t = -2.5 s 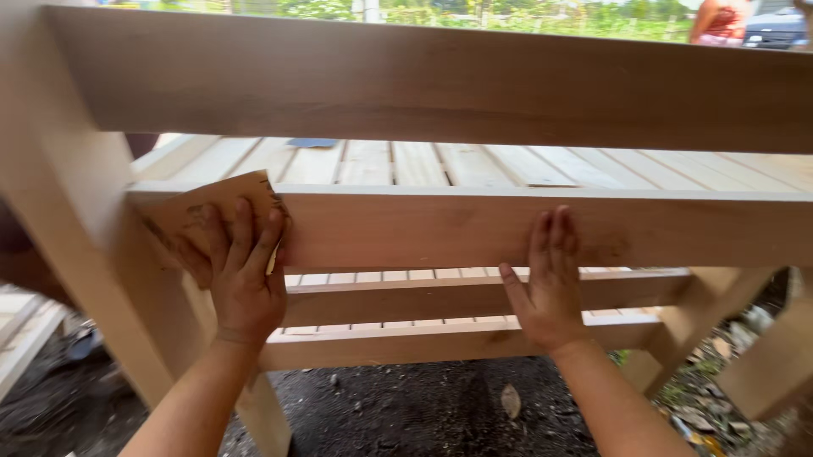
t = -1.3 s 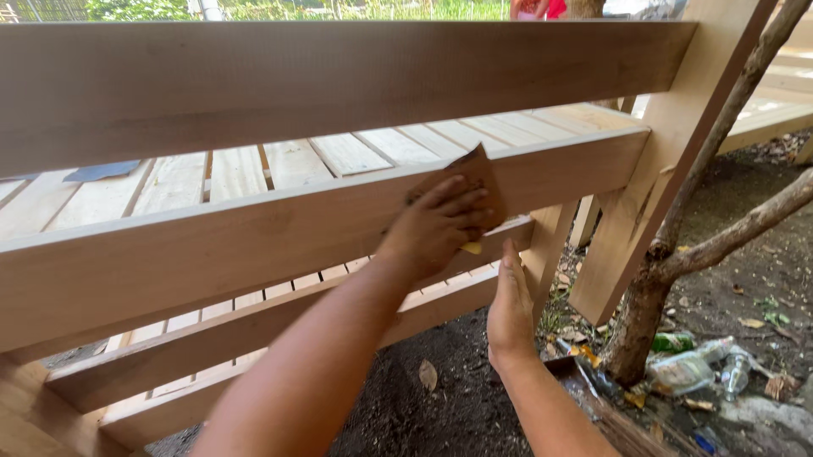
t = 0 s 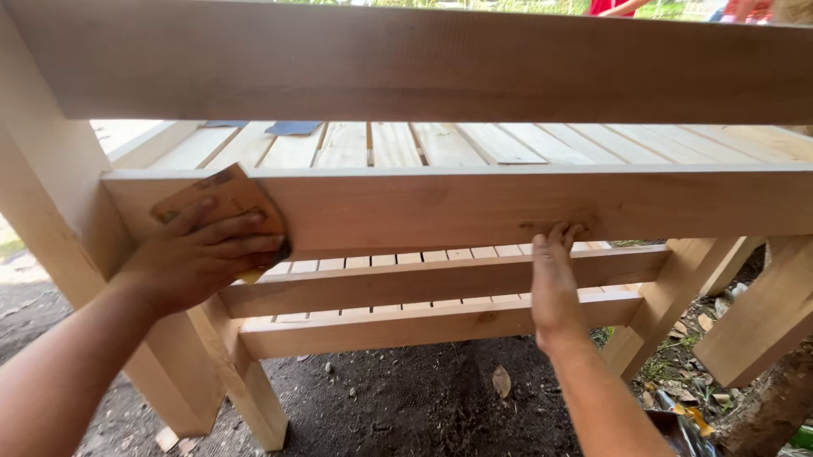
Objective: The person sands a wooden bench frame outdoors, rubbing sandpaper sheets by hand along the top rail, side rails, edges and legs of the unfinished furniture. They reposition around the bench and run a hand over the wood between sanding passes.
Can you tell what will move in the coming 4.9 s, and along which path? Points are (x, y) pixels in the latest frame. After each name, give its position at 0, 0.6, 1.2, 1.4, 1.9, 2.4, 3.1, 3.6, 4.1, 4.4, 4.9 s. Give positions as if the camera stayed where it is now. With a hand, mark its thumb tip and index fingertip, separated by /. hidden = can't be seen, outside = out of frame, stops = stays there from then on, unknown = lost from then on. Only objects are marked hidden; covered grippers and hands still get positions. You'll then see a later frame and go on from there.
tan-backed sandpaper sheet: (225, 216) (543, 234) (194, 192) (173, 157) (173, 195) (201, 190) (442, 215) (614, 306) (649, 241) (528, 248) (651, 246)
left hand: (239, 281)/(282, 259) (536, 308)/(554, 287) (242, 220)/(192, 173) (205, 193)/(197, 156) (191, 233)/(183, 200) (213, 210)/(201, 175) (442, 244)/(471, 213) (586, 312)/(618, 289) (483, 194)/(462, 176) (483, 192)/(460, 176) (476, 192)/(455, 174)
right hand: (542, 235)/(563, 222) (546, 325)/(584, 253) (402, 235)/(437, 171) (399, 237)/(438, 178) (394, 241)/(433, 178) (400, 246)/(442, 185) (483, 283)/(536, 231) (620, 331)/(658, 312) (611, 233)/(650, 230) (502, 238)/(522, 235) (626, 233)/(628, 235)

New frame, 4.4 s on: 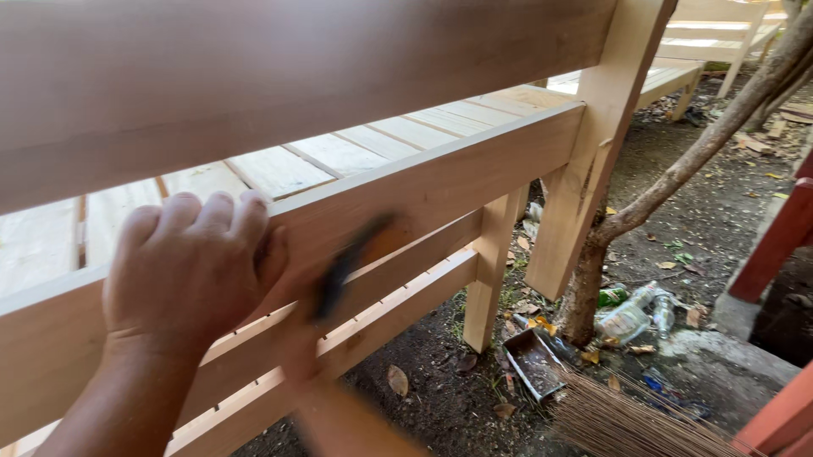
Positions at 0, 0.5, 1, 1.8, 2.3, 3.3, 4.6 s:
tan-backed sandpaper sheet: (358, 256) (460, 208) (499, 182) (541, 139) (525, 151) (542, 130) (480, 174)
left hand: (273, 226)/(235, 216) (264, 229)/(228, 215) (256, 233)/(228, 221) (327, 198)/(290, 174) (319, 201)/(283, 191) (336, 190)/(294, 181) (350, 173)/(314, 192)
right hand: (326, 259)/(348, 244) (437, 205)/(441, 203) (483, 158)/(520, 156) (528, 118)/(547, 101) (512, 130)/(548, 102) (546, 97)/(573, 80) (480, 157)/(482, 146)

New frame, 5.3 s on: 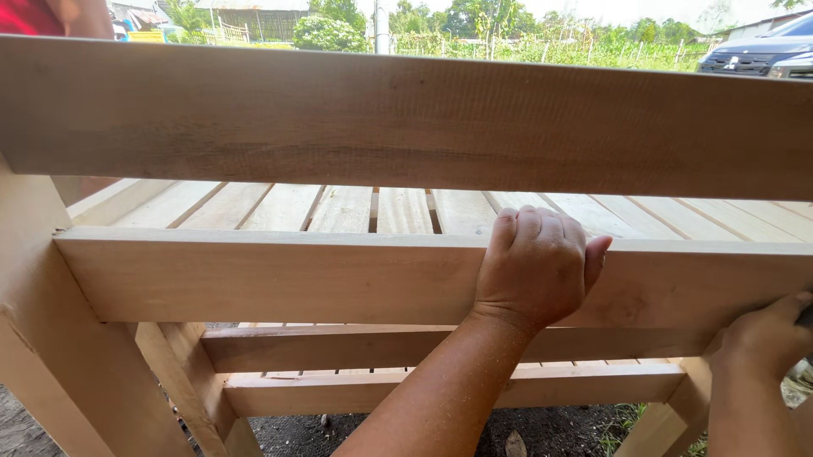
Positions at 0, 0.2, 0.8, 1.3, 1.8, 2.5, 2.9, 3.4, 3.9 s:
tan-backed sandpaper sheet: (800, 311) (723, 285) (727, 287) (801, 267) (494, 241) (663, 261) (709, 255) (531, 263) outside
left hand: (601, 240)/(553, 245) (597, 237)/(550, 241) (595, 241)/(554, 238) (406, 236)/(380, 215) (350, 223)/(336, 248) (352, 220)/(343, 249) (355, 220)/(342, 246) (413, 246)/(399, 238) (610, 256)/(579, 234)
right hand: (794, 294)/(782, 279) (681, 278)/(743, 261) (679, 281)/(744, 264) (749, 245)/(803, 215) (446, 265)/(446, 228) (603, 241)/(599, 220) (656, 249)/(655, 222) (455, 291)/(469, 248) outside

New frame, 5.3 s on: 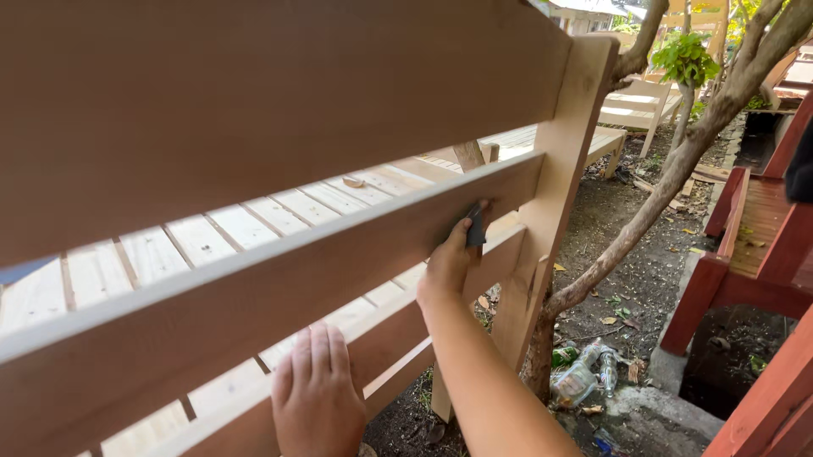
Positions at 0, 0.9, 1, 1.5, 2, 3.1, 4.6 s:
tan-backed sandpaper sheet: (476, 225) (377, 336) (399, 323) (469, 251) (529, 189) (278, 354) (535, 96)
left hand: (350, 356)/(329, 322) (305, 343)/(282, 319) (315, 353)/(290, 332) (344, 379)/(308, 374) (339, 383)/(299, 376) outside/(196, 402) (448, 37)/(411, 43)
right hand: (467, 218)/(485, 201) (423, 300)/(377, 307) (440, 288)/(399, 297) (535, 223)/(509, 227) (483, 201)/(494, 188) (138, 418)/(167, 371) (525, 76)/(542, 76)

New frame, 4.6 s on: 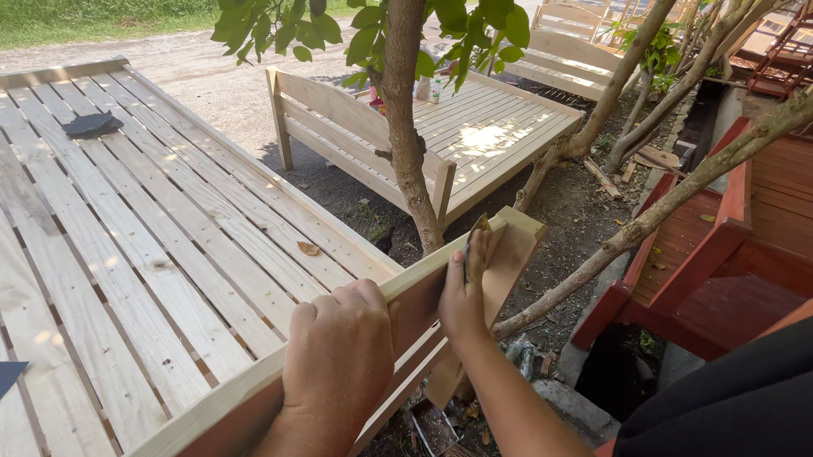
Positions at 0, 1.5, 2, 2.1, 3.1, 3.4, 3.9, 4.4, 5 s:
tan-backed sandpaper sheet: (478, 248) (487, 228) (489, 225) (499, 219) (496, 219) (469, 238) (360, 287) (81, 384) (170, 445)
left hand: (393, 308)/(360, 307) (387, 300)/(373, 302) (376, 310)/(369, 302) (380, 306)/(372, 299) (395, 299)/(386, 295) (409, 287)/(397, 238) (346, 337)/(354, 252) (137, 425)/(142, 412) outside/(136, 390)
right hand: (470, 237)/(488, 218) (477, 225)/(487, 211) (480, 230)/(478, 213) (491, 219)/(494, 205) (480, 214)/(480, 208) (445, 243)/(451, 217) (337, 328)/(334, 299) (238, 366)/(258, 330) (252, 380)/(266, 349)

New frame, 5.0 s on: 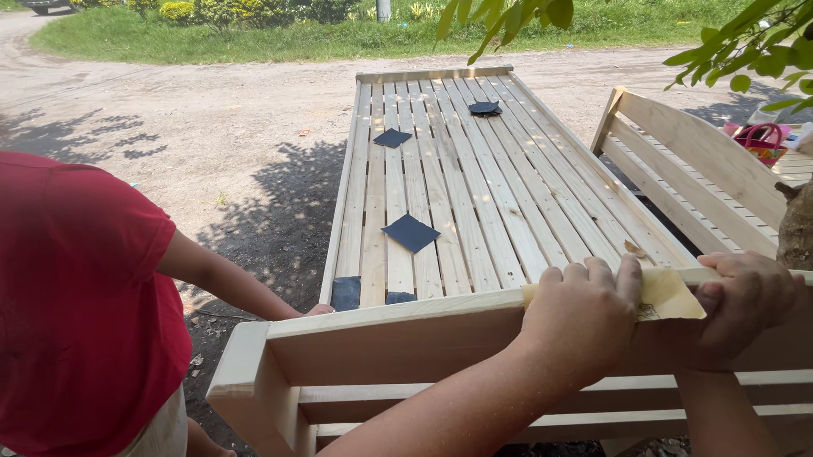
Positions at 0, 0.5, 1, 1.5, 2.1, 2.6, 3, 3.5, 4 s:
tan-backed sandpaper sheet: (629, 296) (637, 293) outside outside outside outside outside outside outside
left hand: (614, 314)/(624, 254) (659, 307)/(662, 258) outside outside outside outside outside outside outside
right hand: (715, 285)/(704, 277) (792, 297)/(786, 268) outside outside outside outside outside outside outside

